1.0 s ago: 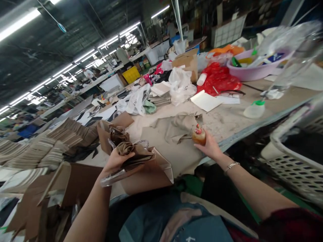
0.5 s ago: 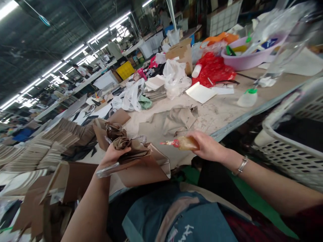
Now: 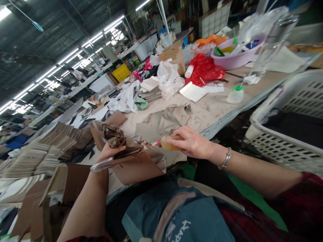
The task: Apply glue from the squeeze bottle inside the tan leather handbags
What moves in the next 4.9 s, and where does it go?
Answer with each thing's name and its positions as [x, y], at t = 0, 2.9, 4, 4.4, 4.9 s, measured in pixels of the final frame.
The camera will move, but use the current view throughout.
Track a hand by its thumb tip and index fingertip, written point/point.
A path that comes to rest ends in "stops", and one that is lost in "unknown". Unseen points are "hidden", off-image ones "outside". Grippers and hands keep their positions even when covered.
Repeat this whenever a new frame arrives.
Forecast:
amber glue squeeze bottle with red nozzle: [170, 143] [171, 150] [172, 148] [173, 149] [172, 146]
right hand: [179, 144]/[166, 141] [180, 150]/[167, 145] [181, 149]/[169, 145] [182, 150]/[170, 147] [182, 147]/[170, 143]

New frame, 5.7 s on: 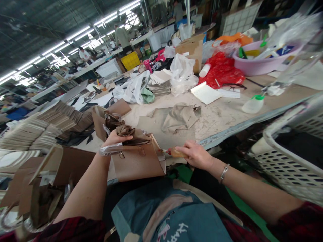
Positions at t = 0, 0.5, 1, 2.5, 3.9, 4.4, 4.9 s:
tan leather handbag: [137, 159] [138, 159] [139, 158] [143, 160] stops
left hand: [134, 138]/[131, 133] [135, 137]/[132, 133] [136, 137]/[132, 132] [133, 149]/[130, 143] [134, 150]/[130, 145] [131, 153]/[129, 147] [132, 153]/[130, 148]
right hand: [185, 153]/[174, 149] [187, 155]/[176, 151] [185, 155]/[174, 151] [184, 154]/[177, 146] [183, 156]/[179, 148] [182, 156]/[178, 148] [187, 162]/[180, 153]

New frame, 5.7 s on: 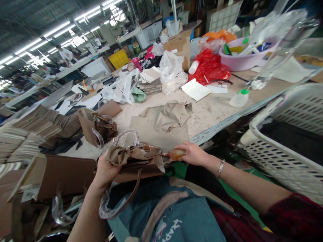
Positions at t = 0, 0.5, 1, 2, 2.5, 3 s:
amber glue squeeze bottle with red nozzle: [176, 155] [175, 152] [178, 161] [178, 156] [181, 168] [180, 170]
tan leather handbag: [137, 165] [138, 165] [138, 166] [138, 167] [137, 168] [138, 174]
left hand: [125, 158]/[122, 152] [123, 162]/[122, 156] [121, 167]/[121, 161] [121, 171]/[122, 164] [122, 173]/[122, 166] [124, 183]/[123, 176]
right hand: [181, 159]/[174, 150] [179, 156]/[173, 147] [182, 164]/[175, 155] [184, 157]/[175, 153] [186, 167]/[178, 164] [185, 169]/[177, 165]

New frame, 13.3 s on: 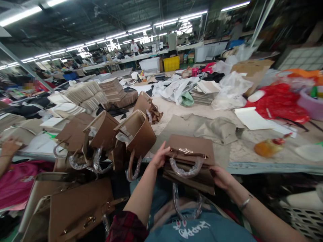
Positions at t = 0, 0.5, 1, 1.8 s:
tan leather handbag: [190, 161] [188, 163] [186, 158] [183, 158]
left hand: [171, 147]/[170, 141] [171, 166]/[167, 159] [176, 177]/[169, 163] [175, 185]/[175, 164]

